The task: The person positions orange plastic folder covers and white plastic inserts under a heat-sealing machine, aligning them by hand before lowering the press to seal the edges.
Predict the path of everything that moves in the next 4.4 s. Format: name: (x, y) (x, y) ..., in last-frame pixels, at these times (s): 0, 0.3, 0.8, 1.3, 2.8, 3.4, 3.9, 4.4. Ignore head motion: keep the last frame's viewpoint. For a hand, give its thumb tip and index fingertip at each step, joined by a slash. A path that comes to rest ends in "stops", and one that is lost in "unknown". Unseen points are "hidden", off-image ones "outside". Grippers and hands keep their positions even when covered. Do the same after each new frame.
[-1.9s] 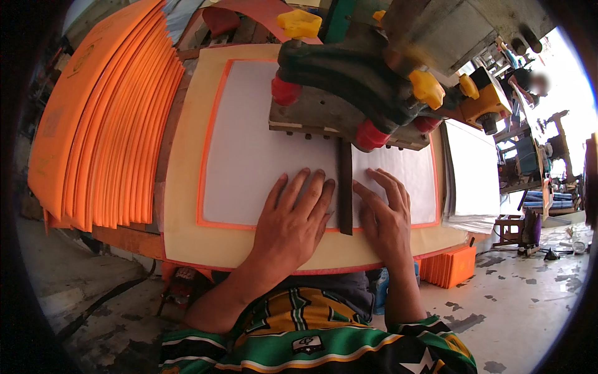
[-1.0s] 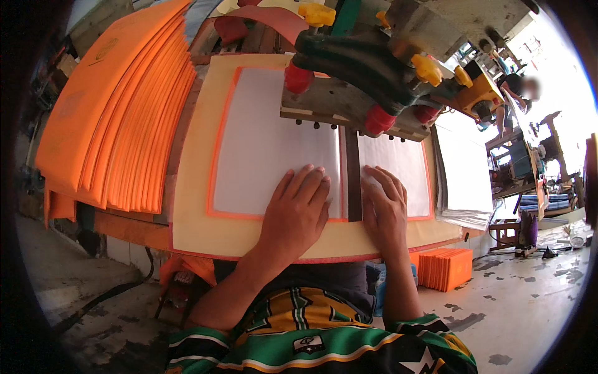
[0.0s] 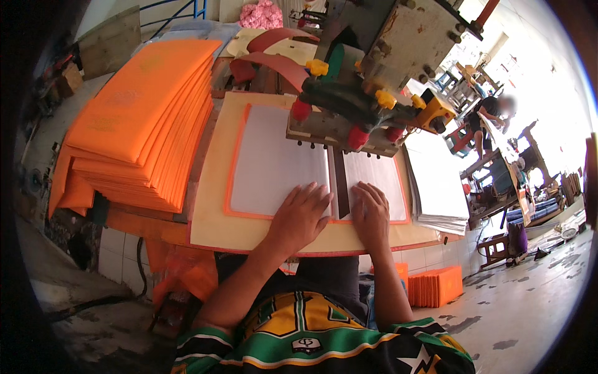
left hand: (327, 218)/(329, 193) (326, 217)/(326, 192) (314, 208)/(313, 186) (316, 212)/(314, 190) stops

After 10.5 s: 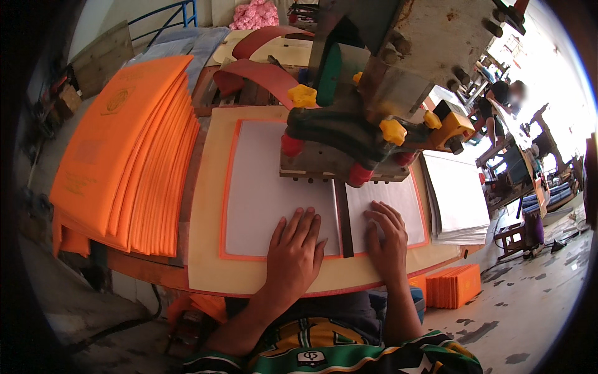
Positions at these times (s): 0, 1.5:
right hand: (374, 225)/(370, 217) (333, 304)/(334, 286)

